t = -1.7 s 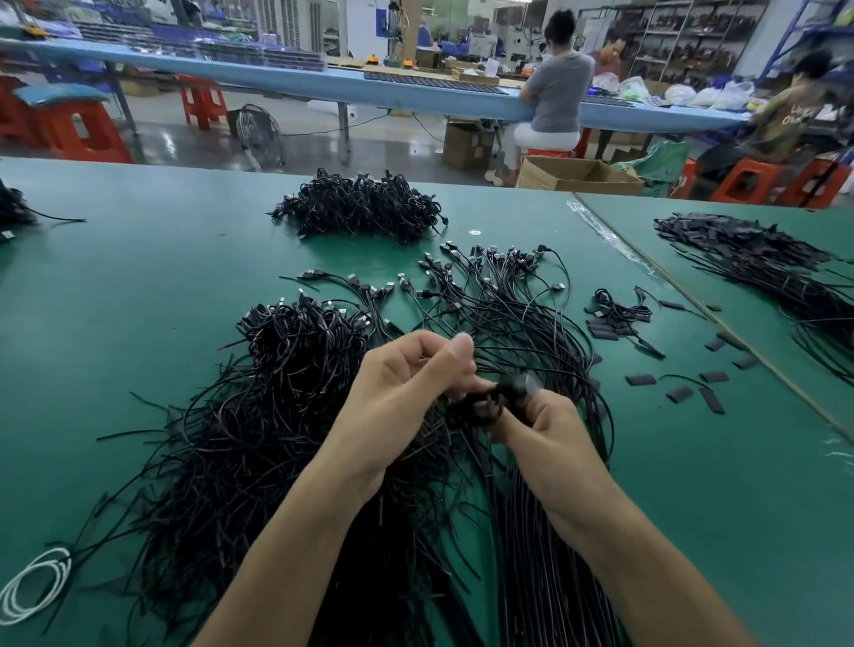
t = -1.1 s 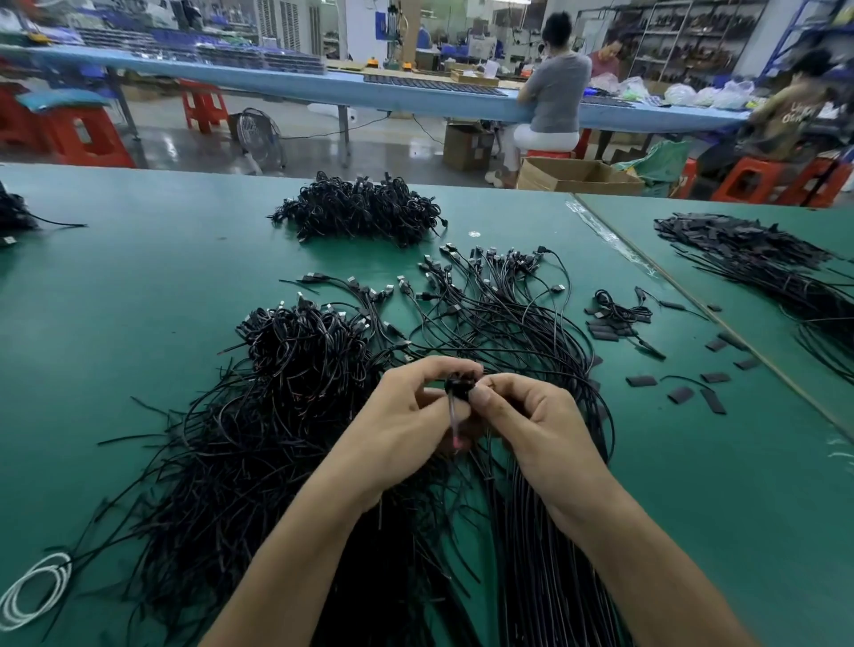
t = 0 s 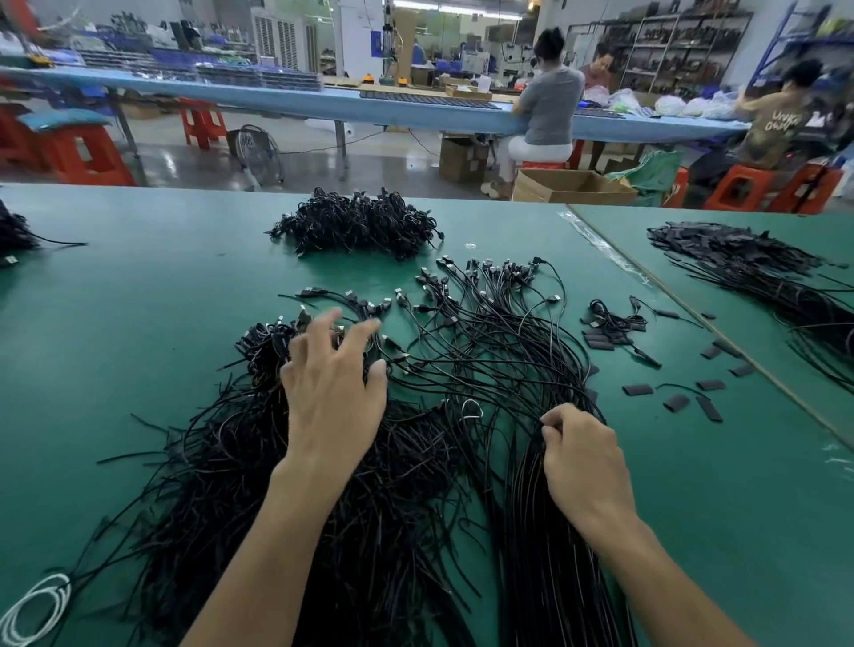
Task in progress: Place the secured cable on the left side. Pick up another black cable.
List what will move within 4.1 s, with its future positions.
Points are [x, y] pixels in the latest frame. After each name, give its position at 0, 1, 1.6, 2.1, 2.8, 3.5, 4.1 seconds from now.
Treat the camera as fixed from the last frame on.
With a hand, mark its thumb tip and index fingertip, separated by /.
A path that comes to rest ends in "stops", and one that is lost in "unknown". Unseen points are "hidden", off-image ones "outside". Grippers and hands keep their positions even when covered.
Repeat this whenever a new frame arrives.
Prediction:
black USB cable: [547, 430] [476, 391] [483, 389] [424, 432] [419, 414] [453, 428] [405, 369]
left hand: [383, 359]/[373, 316] [451, 372]/[412, 416] [482, 415]/[422, 459] [402, 335]/[450, 358] [447, 352]/[452, 416] [467, 363]/[475, 459] [417, 346]/[443, 337]
right hand: [552, 420]/[542, 419] [522, 394]/[505, 403] [533, 362]/[519, 380] [439, 449]/[450, 482] [469, 380]/[456, 413] [462, 402]/[475, 408] [442, 446]/[422, 461]

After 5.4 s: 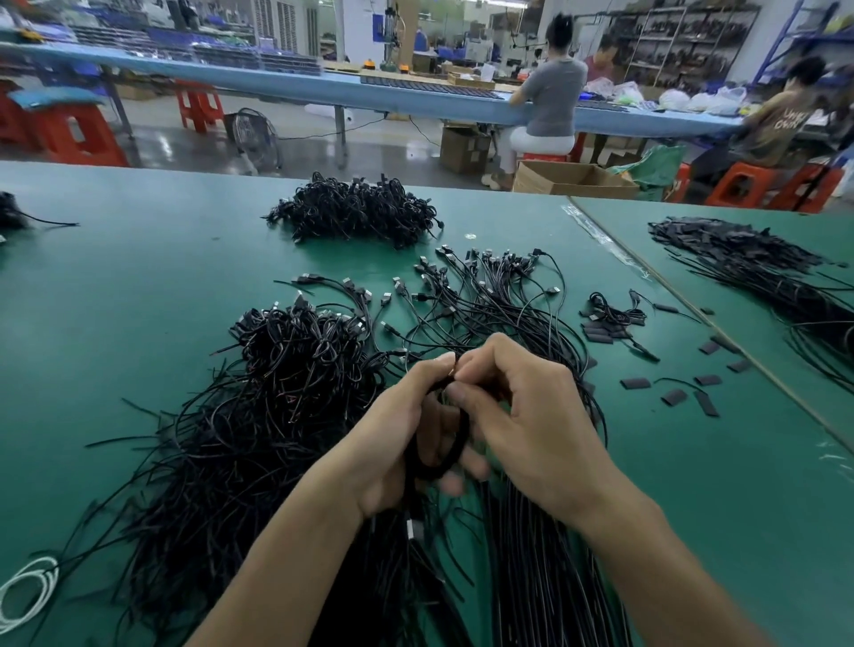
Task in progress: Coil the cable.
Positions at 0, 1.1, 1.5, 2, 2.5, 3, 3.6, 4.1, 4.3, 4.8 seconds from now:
black USB cable: [438, 430] [382, 365] [392, 359] [418, 383] [403, 368] [409, 366] [420, 375] [433, 441] [449, 445] [440, 442]
thin black tie: hidden hidden [467, 441] [435, 372] [424, 376] [424, 377] [416, 347] hidden hidden hidden
left hand: [457, 355]/[500, 426] [369, 322]/[412, 385] [386, 330]/[393, 350] [415, 330]/[464, 343] [380, 313]/[448, 351] [389, 320]/[453, 353] [399, 320]/[445, 394] [457, 348]/[447, 436] [509, 484]/[485, 468] [474, 463]/[482, 460]
right hand: [451, 388]/[462, 395] [433, 467]/[452, 474] [465, 433]/[467, 448] [441, 382]/[421, 365] [437, 385]/[421, 377] [442, 385]/[439, 380] [444, 403]/[440, 408] [438, 419]/[444, 425] [447, 423]/[452, 428] [437, 427]/[442, 433]

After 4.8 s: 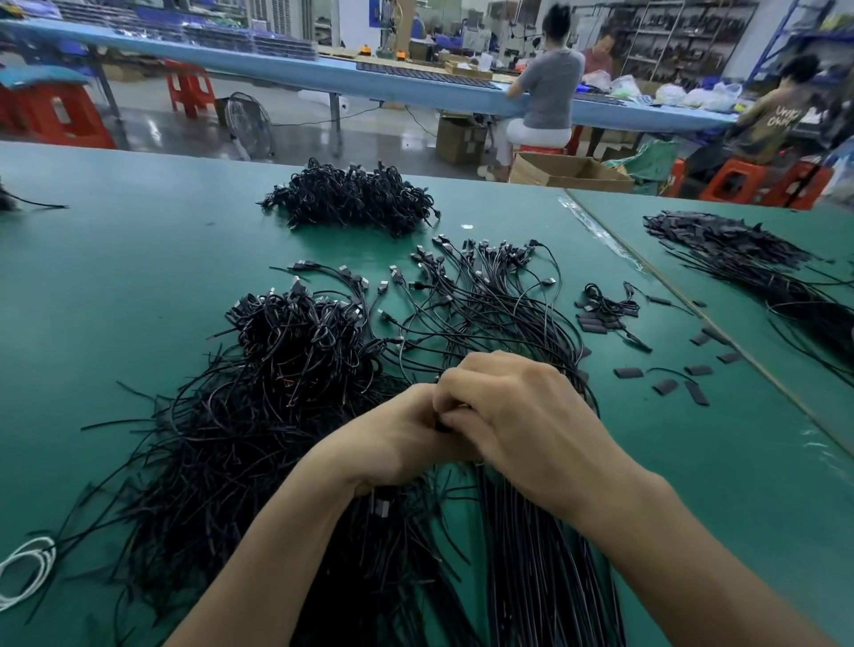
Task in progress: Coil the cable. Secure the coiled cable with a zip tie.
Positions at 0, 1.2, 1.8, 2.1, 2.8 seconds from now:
black USB cable: [440, 424] [463, 357] [486, 390] [481, 371] [455, 352]
left hand: [473, 446]/[482, 442] [463, 369]/[465, 328] [484, 348]/[494, 354] [494, 386]/[468, 364] [434, 329]/[458, 358]
right hand: [437, 409]/[443, 415] [465, 355]/[483, 351] [468, 375]/[498, 366] [489, 353]/[504, 359] [460, 348]/[475, 351]

